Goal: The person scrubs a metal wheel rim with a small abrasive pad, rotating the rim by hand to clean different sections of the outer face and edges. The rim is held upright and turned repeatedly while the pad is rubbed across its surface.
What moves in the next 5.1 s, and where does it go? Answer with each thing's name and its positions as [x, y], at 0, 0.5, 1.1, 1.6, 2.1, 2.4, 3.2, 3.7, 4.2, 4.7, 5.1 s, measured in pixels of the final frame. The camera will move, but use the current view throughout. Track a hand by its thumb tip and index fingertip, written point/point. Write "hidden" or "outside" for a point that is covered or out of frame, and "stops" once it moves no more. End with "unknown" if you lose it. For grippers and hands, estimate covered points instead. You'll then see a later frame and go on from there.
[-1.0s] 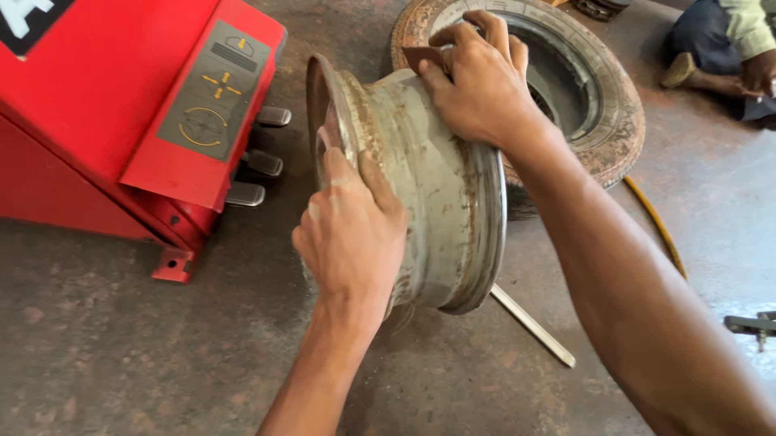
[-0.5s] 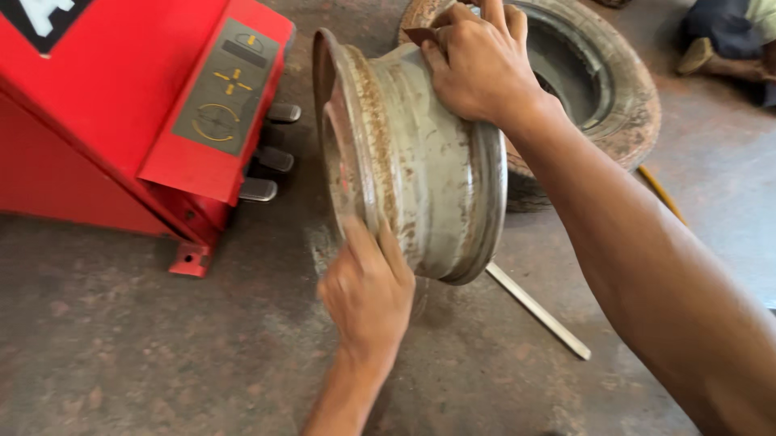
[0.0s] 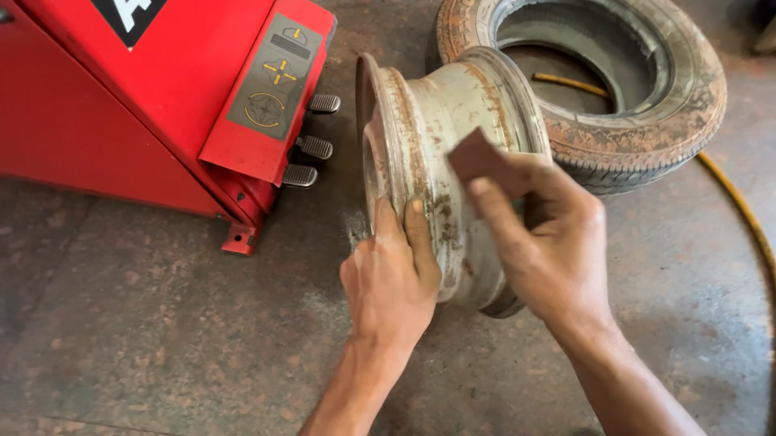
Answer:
rusty metal wheel rim: [449, 179] [457, 191] [452, 189] [450, 191] [450, 187] [451, 191] [448, 184] [447, 199] [452, 209] [450, 185] [446, 187]
small brown abrasive pad: [483, 163] [420, 180] [405, 96] [414, 215] [406, 132] [417, 193] [414, 223] [404, 170] [391, 77] [395, 84] [387, 49]
left hand: [418, 207]/[403, 210] [385, 112]/[376, 68] [377, 103]/[371, 62] [379, 108]/[375, 66] [379, 111]/[375, 62] [385, 118]/[375, 68] [380, 111]/[364, 62] [377, 140]/[367, 84] [400, 178]/[386, 118] [381, 117]/[369, 72] [378, 103]/[372, 70]
right hand: [483, 189]/[486, 168] [430, 190]/[424, 193] [410, 125]/[407, 124] [420, 212]/[409, 200] [413, 146]/[411, 135] [423, 213]/[416, 203] [426, 232]/[415, 216] [413, 188]/[407, 171] [395, 89]/[401, 106] [404, 110]/[406, 100] [379, 58]/[393, 68]

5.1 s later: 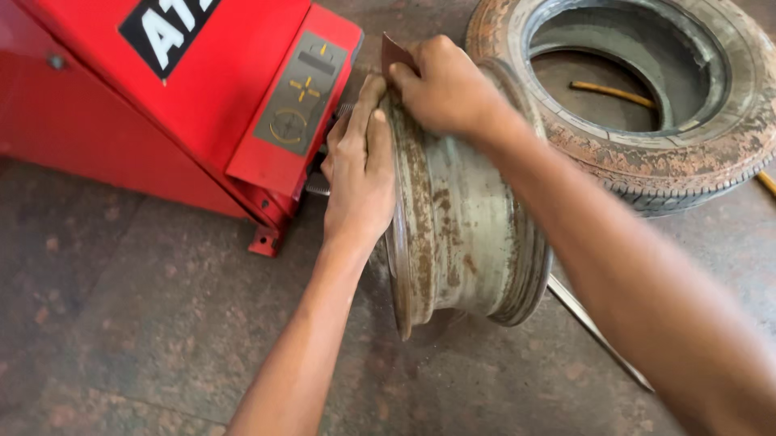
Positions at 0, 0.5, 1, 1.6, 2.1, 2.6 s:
rusty metal wheel rim: [463, 196] [464, 218] stops
small brown abrasive pad: [398, 57] [435, 152] [428, 188] [452, 184] [465, 219] [415, 237]
left hand: [379, 118]/[377, 82] [478, 169]/[391, 105] [415, 174]/[420, 124] [451, 229]/[441, 167] [379, 169]/[380, 124] [368, 139]/[361, 94]
right hand: [389, 67]/[406, 75] [440, 181]/[426, 148] [443, 215]/[433, 164] [481, 157]/[474, 138] [461, 198]/[449, 182] [415, 242]/[419, 219]

